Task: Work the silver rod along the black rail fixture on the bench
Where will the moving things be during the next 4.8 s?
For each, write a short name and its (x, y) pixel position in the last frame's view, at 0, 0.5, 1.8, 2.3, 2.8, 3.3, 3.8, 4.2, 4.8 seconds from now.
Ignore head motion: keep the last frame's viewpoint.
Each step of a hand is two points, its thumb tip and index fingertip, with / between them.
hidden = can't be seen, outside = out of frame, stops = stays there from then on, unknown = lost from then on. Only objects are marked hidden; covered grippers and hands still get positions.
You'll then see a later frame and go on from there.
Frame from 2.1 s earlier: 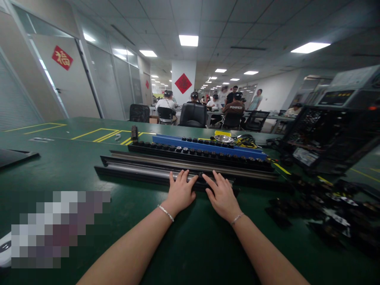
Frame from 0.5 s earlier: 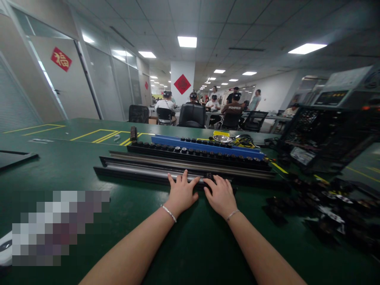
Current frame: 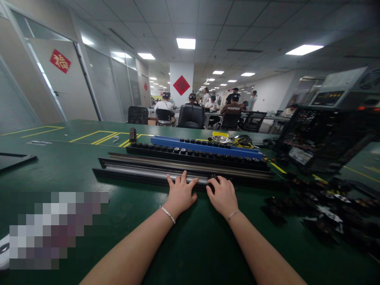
small black socket module: (214, 179) (216, 179) (223, 180) (227, 180) (229, 180) (234, 184) hidden hidden hidden
left hand: (196, 194)/(197, 179) (196, 194)/(198, 179) (196, 194)/(198, 179) (196, 194)/(198, 178) (196, 194)/(199, 178) (196, 193)/(199, 178) (197, 192)/(199, 177) (196, 192)/(199, 176) (199, 187)/(201, 172)
right hand: (209, 186)/(208, 183) (210, 184)/(210, 181) (218, 181)/(218, 184) (222, 181)/(221, 183) (224, 181)/(223, 183) (238, 181)/(236, 181) (250, 188)/(249, 190) (247, 181)/(248, 177) (219, 160)/(217, 151)

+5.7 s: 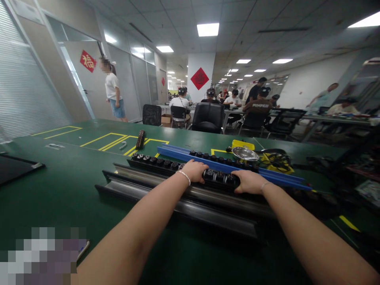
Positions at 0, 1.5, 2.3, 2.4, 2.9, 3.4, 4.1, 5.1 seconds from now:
long black rail filled with socket modules: (218, 179) (179, 245) (170, 246) (170, 255) (180, 274) (191, 263) (183, 250) (172, 263)
left hand: (204, 184)/(208, 169) (139, 249)/(165, 211) (133, 252)/(158, 217) (134, 252)/(158, 217) (152, 254)/(167, 219) (168, 254)/(174, 215) (201, 264)/(210, 240) (208, 271)/(215, 244)
right hand: (236, 192)/(230, 178) (192, 274)/(196, 236) (185, 282)/(187, 242) outside/(209, 248) outside/(330, 279) outside/(316, 269) outside/(328, 273) outside/(327, 271)

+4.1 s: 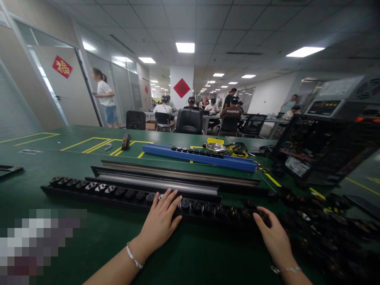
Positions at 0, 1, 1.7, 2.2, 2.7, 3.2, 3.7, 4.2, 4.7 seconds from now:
small black socket module: (262, 216) (262, 218) (267, 217) (268, 217) (281, 218) (273, 210) (272, 201) hidden hidden
small black socket module: (245, 214) (245, 214) (245, 214) (245, 214) (245, 214) (245, 214) (245, 214) (245, 214) (239, 224)
right hand: (256, 212)/(258, 210) (256, 214)/(257, 208) (259, 215)/(258, 210) (262, 215)/(261, 210) (272, 216)/(271, 211) (267, 209)/(267, 200) (267, 205)/(263, 205) (262, 208)/(257, 204) (241, 212)/(237, 206)

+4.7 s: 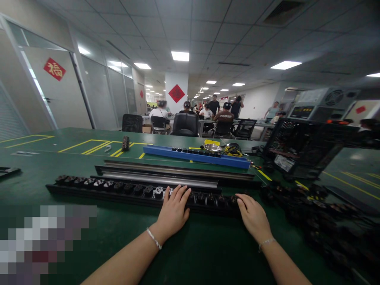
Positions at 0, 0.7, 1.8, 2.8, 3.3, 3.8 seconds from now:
small black socket module: (241, 200) (245, 202) (249, 202) (252, 202) (254, 203) (255, 203)
right hand: (240, 200)/(236, 196) (240, 199)/(241, 197) (245, 200)/(244, 196) (248, 199)/(248, 196) (247, 200)/(252, 198) (249, 200)/(254, 197)

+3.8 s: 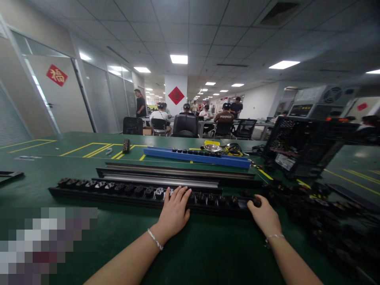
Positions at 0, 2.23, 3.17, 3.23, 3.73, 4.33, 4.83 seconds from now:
small black socket module: (256, 202) (275, 206) (278, 203) (276, 202) hidden hidden hidden
right hand: (250, 200)/(255, 196) (268, 204)/(269, 202) (276, 205)/(272, 202) (274, 204)/(269, 202) (266, 210)/(259, 202) (246, 198)/(243, 191) (231, 202)/(231, 195)

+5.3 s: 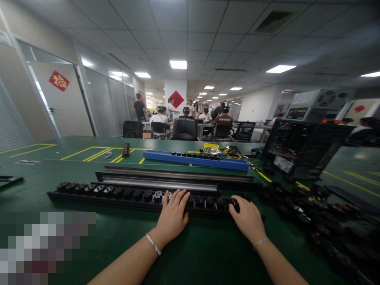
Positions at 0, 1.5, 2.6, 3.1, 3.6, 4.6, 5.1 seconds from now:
small black socket module: (235, 204) (239, 204) (246, 204) (249, 204) (251, 204) (255, 204) (257, 204)
right hand: (232, 204)/(231, 199) (236, 204)/(236, 201) (242, 204)/(243, 200) (244, 204)/(246, 200) (248, 204)/(248, 199) (251, 204)/(251, 198) (253, 205)/(254, 199)

